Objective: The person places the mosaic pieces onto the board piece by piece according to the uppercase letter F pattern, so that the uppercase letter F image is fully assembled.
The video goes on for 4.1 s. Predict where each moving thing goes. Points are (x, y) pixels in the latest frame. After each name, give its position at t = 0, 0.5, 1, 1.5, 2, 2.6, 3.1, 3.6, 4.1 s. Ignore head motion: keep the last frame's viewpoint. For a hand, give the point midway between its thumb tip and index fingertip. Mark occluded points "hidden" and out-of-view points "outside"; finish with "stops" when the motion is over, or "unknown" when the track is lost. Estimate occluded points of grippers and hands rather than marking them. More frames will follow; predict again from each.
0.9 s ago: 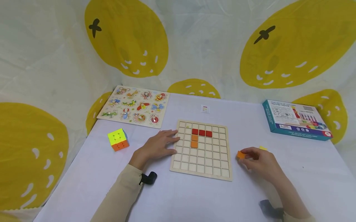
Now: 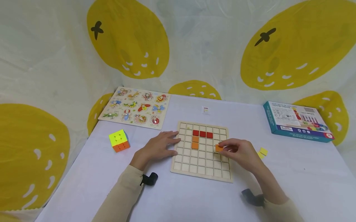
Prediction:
orange square mosaic tile: (219, 149) (201, 152) (196, 153) stops
right hand: (222, 150) (205, 154) (199, 157) (198, 156) (198, 155) (198, 156) (199, 157) (214, 154) (247, 159)

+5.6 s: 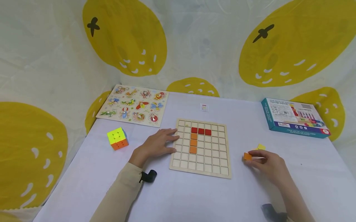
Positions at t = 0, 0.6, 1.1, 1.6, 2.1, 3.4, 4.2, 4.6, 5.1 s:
orange square mosaic tile: (248, 157) (228, 152) (208, 156) (195, 158) (193, 157) stops
right hand: (251, 159) (232, 153) (211, 158) (200, 160) (197, 160) (198, 158) (242, 149) (264, 151) (263, 154)

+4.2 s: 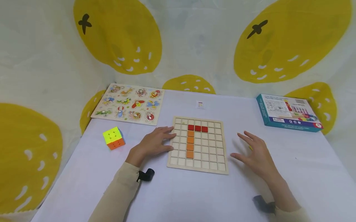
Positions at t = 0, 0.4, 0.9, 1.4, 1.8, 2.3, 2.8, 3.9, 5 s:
yellow square mosaic tile: (251, 148) (251, 148) (251, 148) (253, 146) (253, 142) (246, 136) (232, 134) (200, 141) (197, 141)
right hand: (238, 145) (260, 146) (259, 150) (260, 150) (259, 144) (252, 137) (236, 135) (204, 143) (202, 143)

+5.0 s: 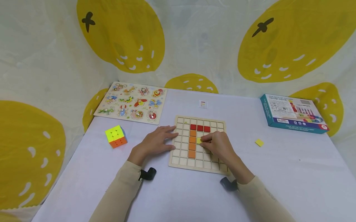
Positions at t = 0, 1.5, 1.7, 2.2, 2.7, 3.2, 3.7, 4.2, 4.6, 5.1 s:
yellow square mosaic tile: (259, 142) (259, 142) (259, 142) (259, 142) (259, 142) (261, 141) (260, 138) (250, 134) (234, 134) (217, 137)
right hand: (204, 143) (248, 138) (258, 137) (263, 141) (263, 144) (265, 141) (265, 138) (253, 134) (238, 135) (221, 139)

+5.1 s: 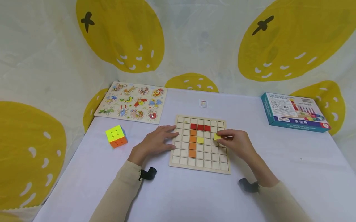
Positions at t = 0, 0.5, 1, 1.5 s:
yellow square mosaic tile: (217, 137) (210, 141) (208, 141) (207, 141)
right hand: (221, 138) (213, 142) stops

